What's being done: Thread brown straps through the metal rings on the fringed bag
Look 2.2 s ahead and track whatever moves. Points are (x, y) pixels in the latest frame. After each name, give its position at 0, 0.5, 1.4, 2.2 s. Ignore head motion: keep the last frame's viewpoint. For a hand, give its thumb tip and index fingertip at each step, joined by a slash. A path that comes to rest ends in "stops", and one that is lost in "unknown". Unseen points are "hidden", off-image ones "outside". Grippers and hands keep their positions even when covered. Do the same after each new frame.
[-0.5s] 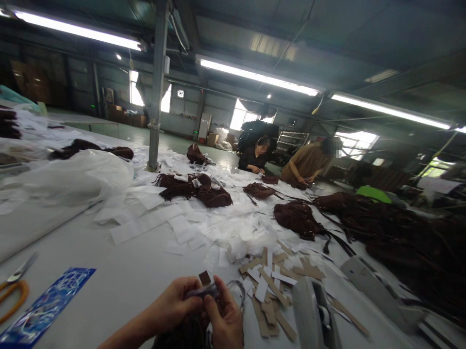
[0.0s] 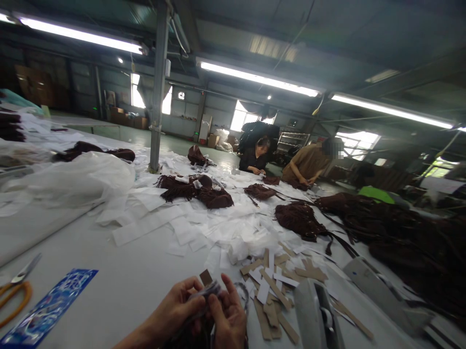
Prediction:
brown strap with silver-grey end piece: (208, 285) (210, 296) (205, 290) (208, 294)
right hand: (213, 294)/(223, 275) (215, 302)/(223, 286) (217, 295)/(220, 282) (208, 297)/(208, 301)

